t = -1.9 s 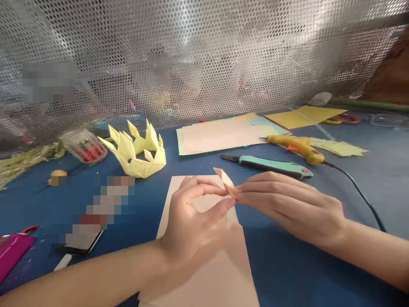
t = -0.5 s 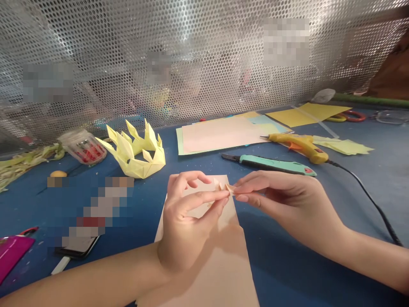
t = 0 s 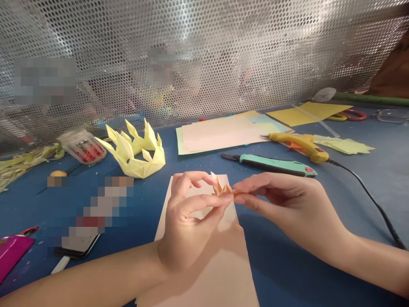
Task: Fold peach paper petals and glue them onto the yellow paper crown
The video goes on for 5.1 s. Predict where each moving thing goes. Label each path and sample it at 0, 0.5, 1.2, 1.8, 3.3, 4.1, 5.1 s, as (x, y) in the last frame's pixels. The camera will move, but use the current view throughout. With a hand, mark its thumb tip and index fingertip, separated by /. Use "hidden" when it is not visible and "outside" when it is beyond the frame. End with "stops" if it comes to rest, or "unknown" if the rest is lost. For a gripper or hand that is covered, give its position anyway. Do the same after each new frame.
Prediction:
folded peach paper petal: (223, 189) (222, 190) (225, 195) (229, 196) (232, 206) stops
left hand: (222, 197)/(237, 203) (228, 202)/(234, 203) (232, 204)/(238, 204) (228, 200)/(240, 203) (228, 203)/(230, 216) (237, 210)/(239, 209) (231, 199)/(227, 205)
right hand: (234, 199)/(234, 194) (237, 202)/(238, 197) (243, 205)/(250, 204) (251, 201)/(244, 212) (234, 210)/(227, 201) (240, 214)/(243, 211) (231, 204)/(230, 201)

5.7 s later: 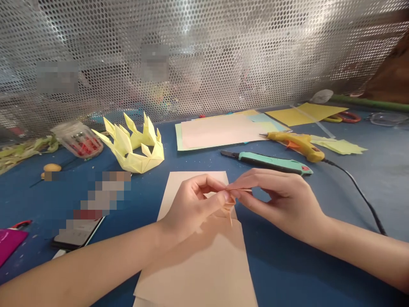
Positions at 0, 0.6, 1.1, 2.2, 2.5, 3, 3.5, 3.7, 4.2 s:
folded peach paper petal: (230, 200) (225, 194) (225, 197) (228, 186) (233, 195) (232, 203) (229, 188) (228, 188) (220, 194)
left hand: (231, 194)/(228, 196) (223, 181)/(228, 187) (224, 184)/(226, 190) (231, 189)/(228, 185) (235, 193)/(232, 193) (233, 194)/(235, 204) (230, 193)/(231, 194) (229, 193)/(230, 196) (225, 195)/(227, 203)
right hand: (234, 191)/(229, 198) (237, 193)/(221, 193) (241, 208)/(233, 205) (238, 192)/(230, 195) (238, 189)/(237, 194) (235, 188)/(237, 196) (234, 192)/(235, 197) (233, 191)/(232, 194) (230, 193)/(224, 188)

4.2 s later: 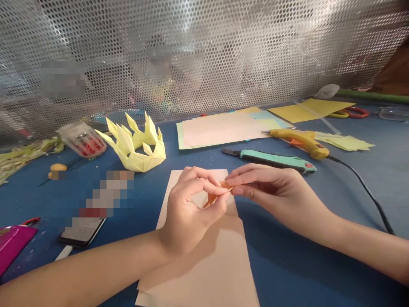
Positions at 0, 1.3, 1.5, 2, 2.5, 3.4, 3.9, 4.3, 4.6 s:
folded peach paper petal: (220, 191) (231, 191) (231, 191) (224, 196) (226, 188) (232, 198) (229, 191) (217, 190) (218, 192)
left hand: (225, 192)/(228, 200) (227, 197)/(236, 196) (227, 196)/(235, 195) (230, 196)/(233, 200) (232, 192)/(231, 189) (240, 201)/(234, 201) (232, 195)/(227, 199) (225, 188)/(226, 188) (232, 198)/(229, 187)
right hand: (231, 190)/(225, 186) (235, 192)/(234, 193) (236, 188)/(234, 193) (240, 188)/(233, 198) (239, 186)/(235, 188) (231, 196)/(236, 198) (237, 193)/(243, 190) (243, 184)/(242, 191) (240, 193)/(234, 193)

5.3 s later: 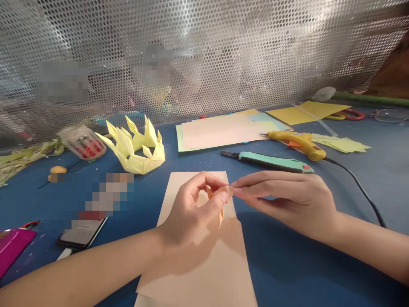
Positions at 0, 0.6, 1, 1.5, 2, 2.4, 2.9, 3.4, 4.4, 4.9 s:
folded peach paper petal: (219, 200) (223, 206) (226, 206) (225, 210) (223, 208) (224, 209) (221, 197) (226, 194) (227, 193) (194, 149)
left hand: (228, 190)/(226, 192) (227, 191)/(224, 198) (227, 192)/(224, 199) (231, 197)/(226, 201) (228, 194)/(225, 198) (230, 196)/(224, 202) (234, 199)/(228, 198) (227, 197)/(234, 201) (229, 197)/(231, 194) (198, 145)/(189, 143)
right hand: (242, 194)/(237, 202) (243, 192)/(233, 203) (249, 188)/(239, 203) (246, 198)/(257, 207) (242, 197)/(267, 213) (243, 201)/(271, 218) (243, 195)/(270, 215) (241, 193)/(262, 208) (237, 187)/(251, 203) (204, 145)/(202, 147)

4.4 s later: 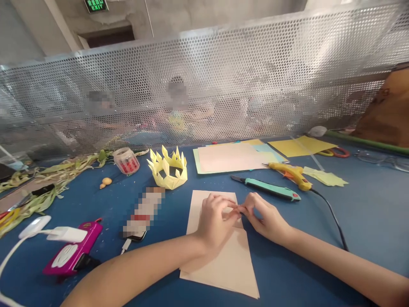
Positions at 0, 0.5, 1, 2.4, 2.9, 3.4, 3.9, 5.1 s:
folded peach paper petal: (238, 210) (220, 183) (209, 192) (210, 201) (210, 205) (211, 206) (209, 200) (208, 201)
yellow hot glue gun: (290, 171) (290, 171) (290, 171) (290, 171) (291, 174) (273, 177) (249, 181) (242, 191)
left hand: (239, 213)/(241, 211) (224, 182)/(218, 179) (215, 198)/(212, 190) (209, 197)/(206, 195) (212, 200)/(208, 204) (213, 199)/(207, 203) (212, 195)/(207, 200) (212, 195)/(206, 198)
right hand: (244, 207)/(252, 217) (226, 182)/(223, 180) (218, 194)/(215, 193) (273, 154)/(278, 153) (293, 177)/(297, 171) unknown

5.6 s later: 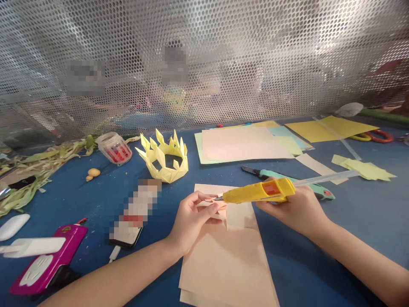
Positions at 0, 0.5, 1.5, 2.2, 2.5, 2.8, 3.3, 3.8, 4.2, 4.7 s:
folded peach paper petal: (218, 208) (217, 207) (213, 199) (217, 204) (220, 205) (222, 207) (230, 216) (231, 218) (231, 218) (232, 221)
yellow hot glue gun: (263, 191) (263, 190) (262, 190) (286, 152) (300, 157) (299, 164) (316, 170) stops
left hand: (224, 202)/(214, 204) (222, 199)/(213, 203) (218, 197)/(208, 202) (218, 199)/(213, 203) (220, 200)/(215, 203) (223, 203)/(214, 201) (234, 216)/(229, 215) (232, 213)/(231, 216) (233, 213)/(228, 215) (232, 213)/(229, 219)
right hand: (260, 195)/(269, 198) (261, 194)/(270, 198) (264, 192)/(273, 197) (282, 162)/(293, 161) (297, 163)/(309, 170) (287, 164)/(291, 164) (234, 211)/(233, 212) (237, 212)/(234, 216) (238, 213)/(235, 218) (238, 215)/(235, 220)

